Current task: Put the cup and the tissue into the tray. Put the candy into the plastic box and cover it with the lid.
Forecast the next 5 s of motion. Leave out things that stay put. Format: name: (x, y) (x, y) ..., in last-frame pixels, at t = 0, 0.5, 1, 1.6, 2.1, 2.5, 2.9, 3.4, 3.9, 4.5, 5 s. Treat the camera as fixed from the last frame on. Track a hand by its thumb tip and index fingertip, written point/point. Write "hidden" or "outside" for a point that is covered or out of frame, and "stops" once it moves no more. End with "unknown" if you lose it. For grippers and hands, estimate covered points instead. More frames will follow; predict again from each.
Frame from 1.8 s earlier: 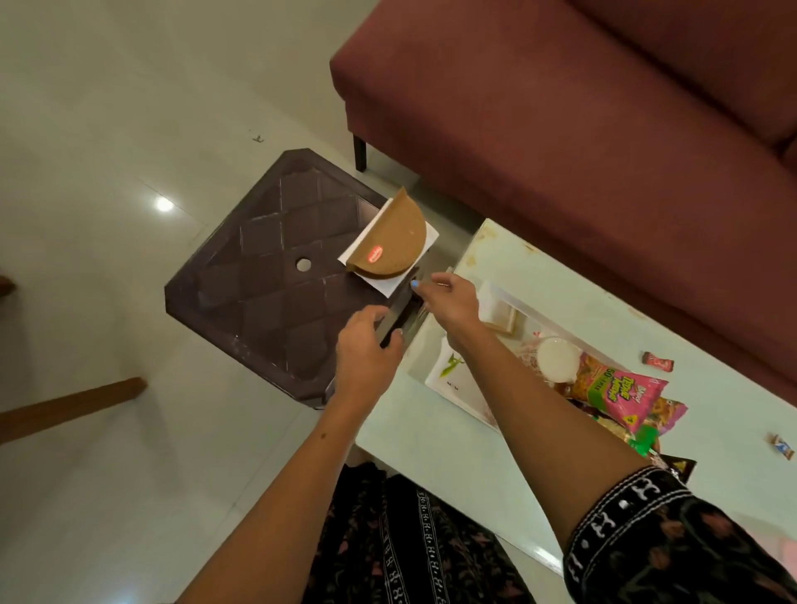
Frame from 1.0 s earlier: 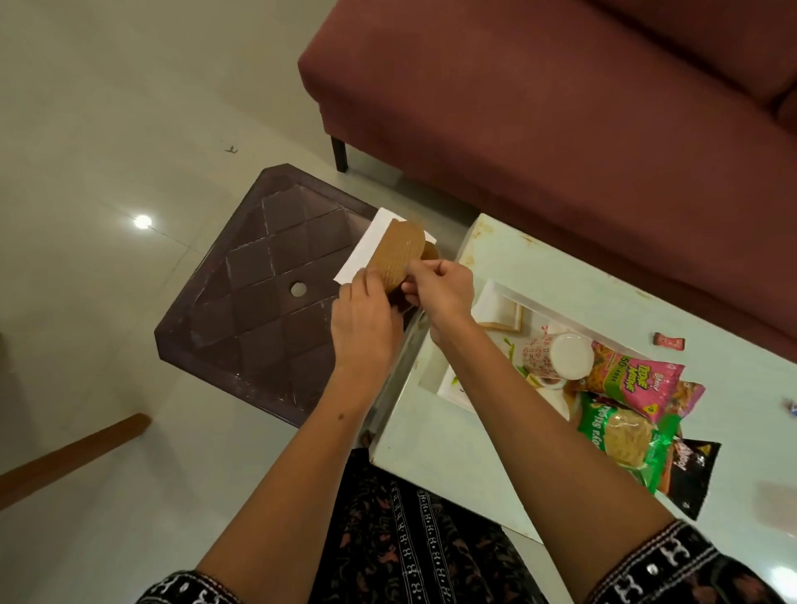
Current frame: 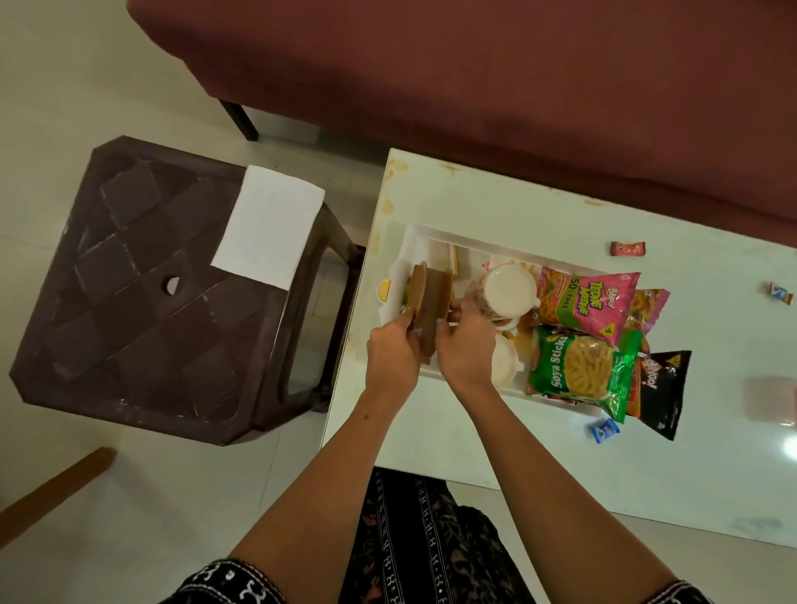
brown napkin holder: (427, 306) (426, 301) (427, 284) (424, 304) stops
white tissue: (269, 227) (269, 227) (269, 227) (277, 222) (286, 245) (400, 281) (433, 304) (433, 303) (426, 313) stops
left hand: (415, 327)/(421, 319) (404, 320)/(410, 313) (332, 306)/(333, 290) (244, 244)/(219, 233) (258, 275)/(256, 270) (371, 328)/(377, 308) (416, 344)/(423, 325) (415, 343)/(414, 336) (399, 363)/(398, 351) (386, 318)/(373, 312) (388, 292)/(368, 288)
right hand: (444, 320)/(446, 307) (438, 327)/(442, 312) (379, 301)/(390, 278) (279, 256)/(303, 254) (300, 278)/(305, 283) (393, 332)/(393, 332) (429, 352)/(436, 337) (428, 355)/(426, 344) (437, 378)/(436, 352) (650, 444)/(641, 445) (644, 368)/(632, 375)

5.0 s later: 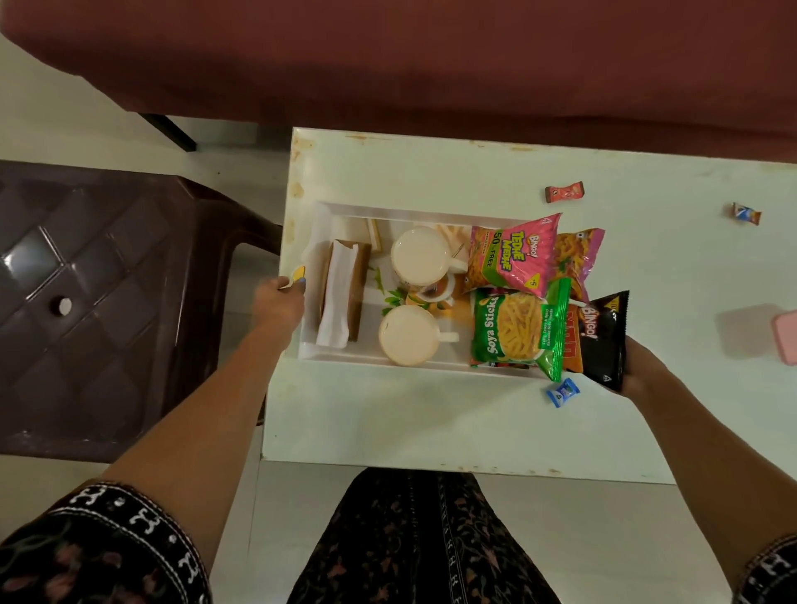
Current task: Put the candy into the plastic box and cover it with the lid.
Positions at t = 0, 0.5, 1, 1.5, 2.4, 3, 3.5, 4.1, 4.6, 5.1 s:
brown napkin holder: (345, 291) (345, 291) (363, 293) (485, 305) (510, 308) (525, 305) stops
white tissue: (337, 294) (339, 294) (358, 297) (486, 310) (506, 313) (519, 317) stops
white tray with mugs and snack packets: (433, 289) (432, 290) (454, 294) (578, 302) (591, 303) (597, 311) stops
pink plastic lid: (787, 336) (787, 336) (787, 336) (787, 336) (787, 336) (787, 336) (787, 336) (795, 338) outside (776, 395)
clear plastic box: (753, 333) (753, 333) (753, 333) (753, 333) (753, 333) (753, 333) (753, 333) (743, 334) (747, 338) (717, 389)
left hand: (302, 280)/(285, 279) (309, 286)/(298, 278) (329, 288)/(318, 279) (443, 307)/(436, 300) (455, 306)/(464, 301) (468, 346)/(460, 333) (661, 452)/(673, 445) (730, 450)/(732, 446) (728, 449)/(727, 447) (744, 427)/(728, 430)
right hand: (588, 318)/(571, 327) (585, 307)/(575, 330) (621, 311)/(607, 324) (741, 307)/(737, 326) (767, 319)/(729, 316) outside/(794, 334) (778, 314)/outside (781, 363)/outside (774, 354)/(794, 337) (752, 412)/(764, 387)

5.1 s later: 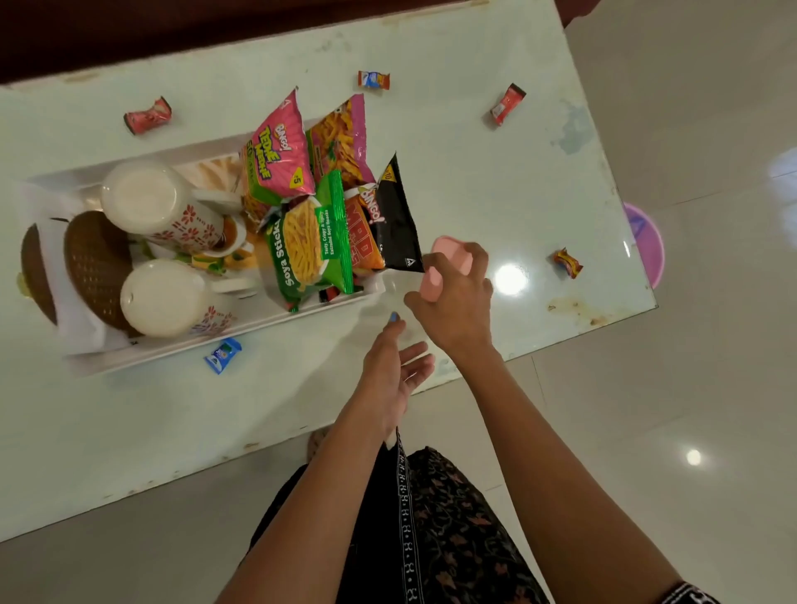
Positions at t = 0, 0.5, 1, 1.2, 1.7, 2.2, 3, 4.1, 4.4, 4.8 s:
pink plastic lid: (446, 268) (427, 350) (492, 286) (522, 210) (528, 188) stops
clear plastic box: (430, 281) (406, 362) (454, 307) (459, 285) (475, 269) (465, 247) stops
blue wrapped candy: (223, 355) (223, 355) (223, 355) (223, 355) (223, 355) (223, 355) (377, 361) (455, 235) stops
gold-brown wrapped candy: (568, 263) (568, 263) (568, 263) hidden hidden hidden (519, 303) (470, 226) stops
red wrapped candy with dark ends: (507, 103) (507, 103) (507, 103) (507, 103) (507, 103) (507, 103) (507, 103) (504, 106) (463, 128) (453, 140)
blue and orange wrapped candy: (374, 80) (374, 80) (374, 80) (374, 80) (374, 80) (374, 80) (374, 80) (374, 80) (391, 83) (416, 87)
left hand: (403, 317)/(413, 324) (398, 352)/(403, 361) (430, 315)/(453, 322) (432, 292)/(455, 294) (453, 276)/(478, 275) (326, 337)/(310, 346) (390, 360)/(378, 350) (464, 108)/(463, 98) (403, 32)/(396, 18) (370, 90)/(375, 78)
right hand: (412, 297)/(421, 265) (395, 348)/(400, 327) (477, 297)/(471, 270) (506, 229)/(500, 205) (500, 232)/(502, 217) (535, 202)/(530, 200) (521, 303)/(515, 296) (492, 132)/(500, 91) (477, 146)/(461, 124) (464, 167)/(450, 133)

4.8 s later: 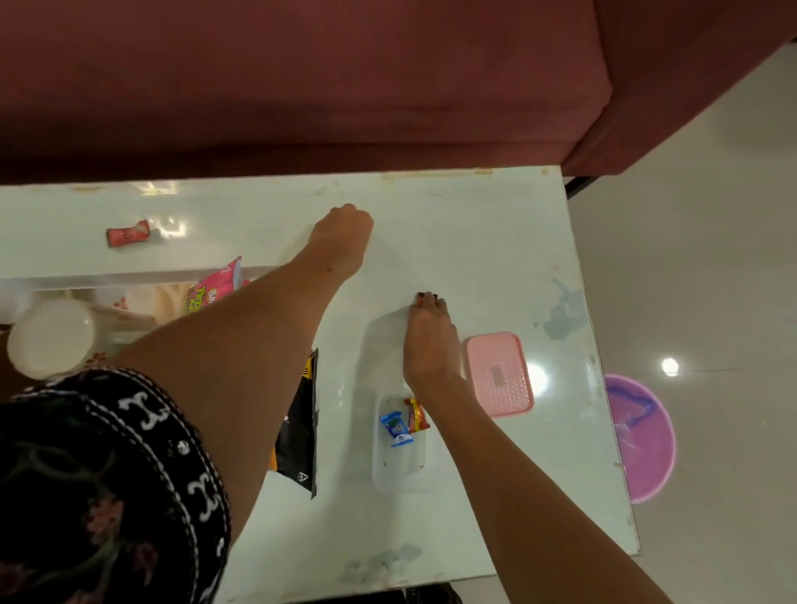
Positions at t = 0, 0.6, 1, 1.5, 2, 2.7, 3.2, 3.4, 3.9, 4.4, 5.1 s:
pink plastic lid: (499, 374) (499, 374) (499, 374) (499, 374) (499, 374) (499, 374) (499, 374) (493, 367) (480, 413) (403, 434) (385, 496)
clear plastic box: (403, 442) (403, 442) (403, 442) (403, 442) (403, 442) (403, 442) (403, 442) (403, 442) (395, 438) (395, 443) (383, 503)
red wrapped candy with dark ends: (426, 299) (428, 299) (455, 341) (398, 442) (404, 444) (412, 446) (412, 446) (412, 446) (412, 446) hidden hidden
blue and orange wrapped candy: (381, 257) (414, 282) (390, 418) (391, 454) (391, 454) (391, 454) hidden hidden hidden hidden hidden
red wrapped candy: (127, 233) (127, 233) (127, 233) (127, 233) (169, 247) (272, 282) (330, 369) (347, 395) (381, 446) hidden hidden
left hand: (341, 243)/(354, 229) (421, 295)/(400, 287) (410, 444)/(396, 431) (244, 382)/(247, 365) (131, 239)/(132, 227) (301, 309)/(313, 297) (434, 444)/(426, 425) (408, 456)/(394, 418) (376, 460)/(354, 424) (360, 476)/(366, 437) (386, 554)/(343, 456)
right hand: (429, 334)/(423, 292) (435, 328)/(421, 304) (464, 367)/(454, 336) (407, 447)/(385, 418) (383, 402)/(368, 383) (463, 404)/(456, 384) (499, 395)/(505, 375) (464, 397)/(515, 357) (446, 428)/(501, 391) (368, 471)/(422, 417) (408, 534)/(398, 437)

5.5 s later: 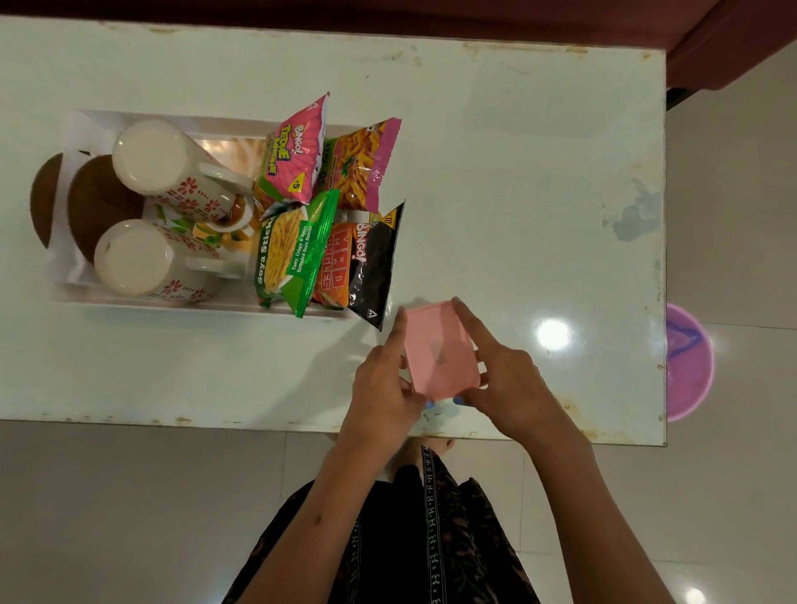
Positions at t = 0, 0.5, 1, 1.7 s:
pink plastic lid: (440, 350) (439, 348) (443, 332) (422, 235)
clear plastic box: (436, 359) (436, 356) (436, 337) (417, 247)
left hand: (434, 392)/(398, 301) (431, 386)/(398, 302) (417, 385)/(390, 326) (305, 384)/(319, 366)
right hand: (457, 392)/(456, 295) (461, 391)/(447, 299) (471, 344)/(477, 324) (439, 257)/(455, 245)

